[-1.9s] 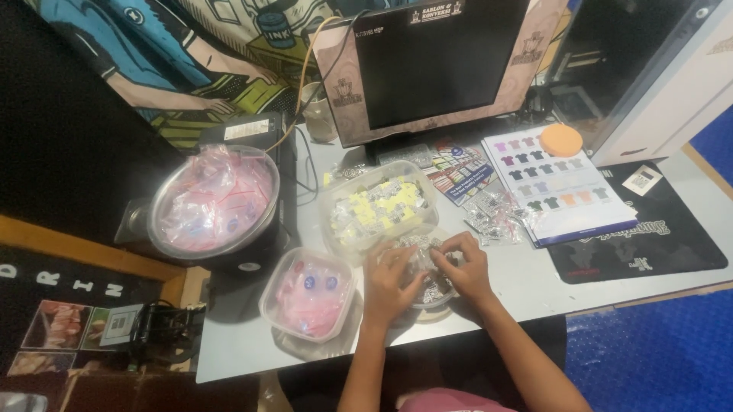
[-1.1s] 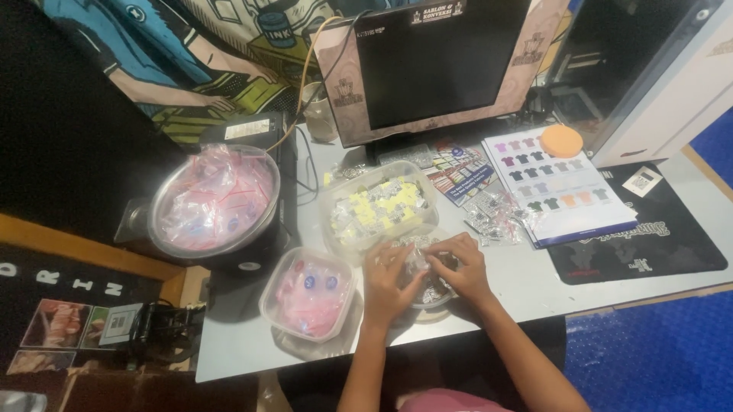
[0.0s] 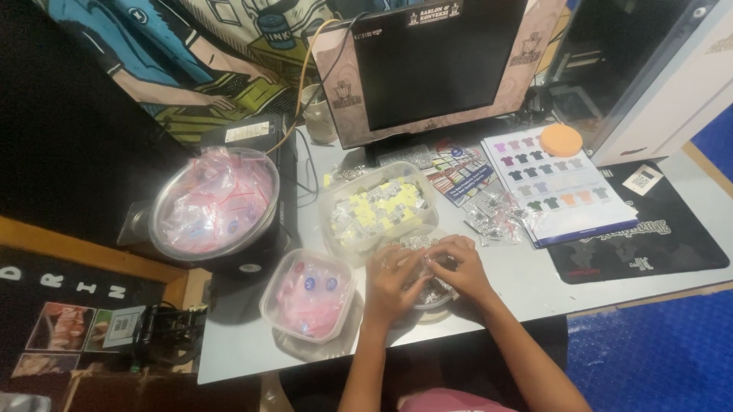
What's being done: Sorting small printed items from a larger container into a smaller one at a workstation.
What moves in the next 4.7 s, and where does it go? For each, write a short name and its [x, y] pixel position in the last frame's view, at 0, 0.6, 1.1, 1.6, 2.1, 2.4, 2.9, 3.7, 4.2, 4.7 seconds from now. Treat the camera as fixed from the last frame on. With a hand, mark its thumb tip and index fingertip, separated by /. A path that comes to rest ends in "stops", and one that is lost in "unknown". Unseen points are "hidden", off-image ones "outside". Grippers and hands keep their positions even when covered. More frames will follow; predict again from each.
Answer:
left hand: [429, 276]/[425, 250] [400, 259]/[391, 238] [407, 261]/[396, 241] [407, 261]/[398, 244] [408, 264]/[396, 245] [408, 263]/[389, 240] [411, 265]/[390, 239] [413, 266]/[400, 246] [419, 271]/[398, 244] [413, 265]/[398, 245]

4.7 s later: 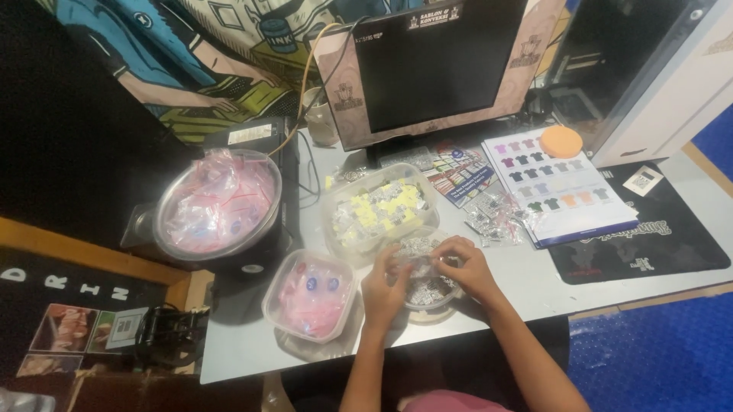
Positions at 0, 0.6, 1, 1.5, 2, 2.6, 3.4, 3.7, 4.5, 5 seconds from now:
left hand: [414, 265]/[399, 246] [417, 269]/[403, 243] [412, 263]/[396, 242] [413, 265]/[390, 241] [420, 270]/[394, 240] [420, 267]/[409, 252] [412, 261]/[407, 257] [407, 260]/[403, 258] [423, 268]/[417, 266] [420, 264]/[417, 263]

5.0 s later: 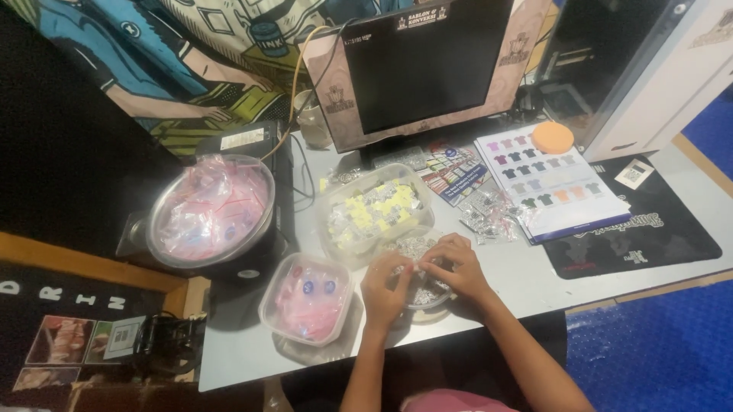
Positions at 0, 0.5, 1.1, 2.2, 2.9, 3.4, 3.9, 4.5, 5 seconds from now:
small clear zip bag with blue round sticker: [417, 274] [421, 274] [426, 266] [483, 207] [476, 203] stops
small clear zip bag with blue round sticker: hidden hidden hidden hidden hidden hidden hidden [315, 283] [366, 281]
left hand: [414, 264]/[411, 264] [416, 265]/[414, 266] [420, 278]/[422, 272] [417, 268]/[406, 247] [409, 266]/[404, 250] [319, 287]/[299, 271] [318, 299]/[299, 271] [325, 291]/[325, 292] [368, 293]/[370, 287]
right hand: [418, 266]/[421, 262] [421, 265]/[425, 266] [420, 275]/[423, 255] [482, 199]/[489, 192] [426, 259]/[424, 246] [433, 261]/[428, 253] stops

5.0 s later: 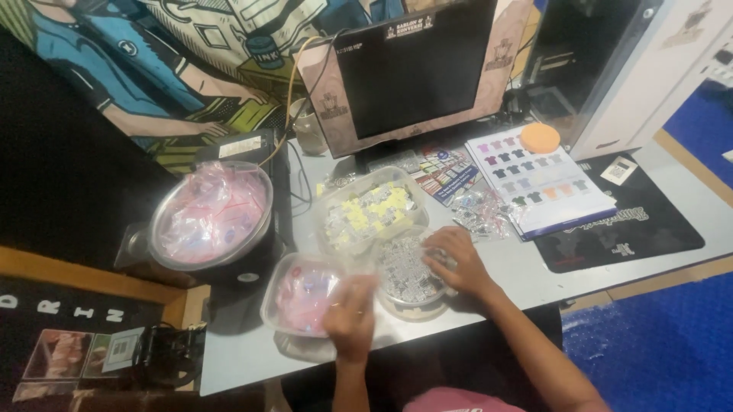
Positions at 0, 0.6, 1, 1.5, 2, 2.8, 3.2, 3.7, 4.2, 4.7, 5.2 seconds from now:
small clear zip bag with blue round sticker: [362, 276] [415, 265] [410, 259] [408, 261] [407, 256] [410, 258] [410, 258] [413, 259] [408, 260] [411, 260] [404, 256]
left hand: [364, 288]/[366, 281] [418, 272]/[416, 271] [405, 264]/[396, 245] [396, 264]/[385, 253] [419, 266]/[396, 246] [416, 267]/[406, 243] [417, 266]/[406, 244] [418, 271]/[409, 251] [420, 271]/[407, 246] [417, 269]/[409, 248] [411, 263]/[395, 247]
right hand: [425, 259]/[422, 251] [424, 254]/[410, 252] [427, 257]/[424, 249] [425, 258]/[421, 257] [425, 253]/[426, 255] [417, 271]/[423, 250] [414, 272]/[414, 257] [412, 276]/[415, 266] [412, 275]/[413, 270] [414, 281]/[411, 269] [419, 258]/[416, 240]

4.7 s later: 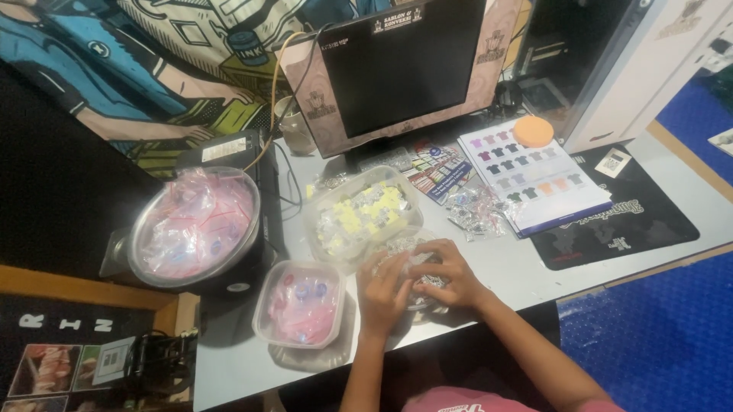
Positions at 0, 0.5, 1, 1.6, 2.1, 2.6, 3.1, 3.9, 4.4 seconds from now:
left hand: [416, 275]/[407, 254] [410, 270]/[393, 254] [412, 268]/[391, 249] [412, 270]/[395, 249] [410, 270]/[396, 248] [413, 272]/[400, 250] [415, 275]/[404, 252] [414, 275]/[406, 254] [423, 278]/[419, 257]
right hand: [413, 288]/[409, 275] [417, 263]/[413, 244] [419, 258]/[424, 255] [427, 233]/[424, 231] [409, 265]/[415, 247] [417, 260]/[416, 255] [416, 264]/[411, 258] [415, 266]/[412, 263] [418, 268]/[424, 247]

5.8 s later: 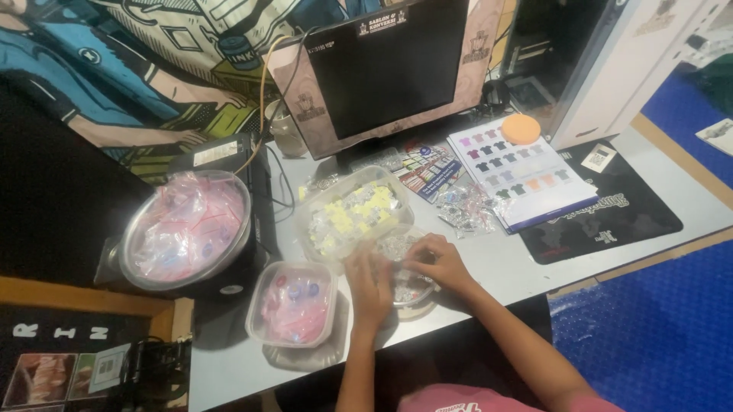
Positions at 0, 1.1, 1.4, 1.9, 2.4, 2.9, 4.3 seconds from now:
right hand: [404, 267]/[407, 257] [405, 266]/[408, 259] [405, 264]/[406, 257] [405, 263]/[405, 254] [404, 267]/[406, 257] [404, 264]/[405, 255] [416, 257]/[414, 239]

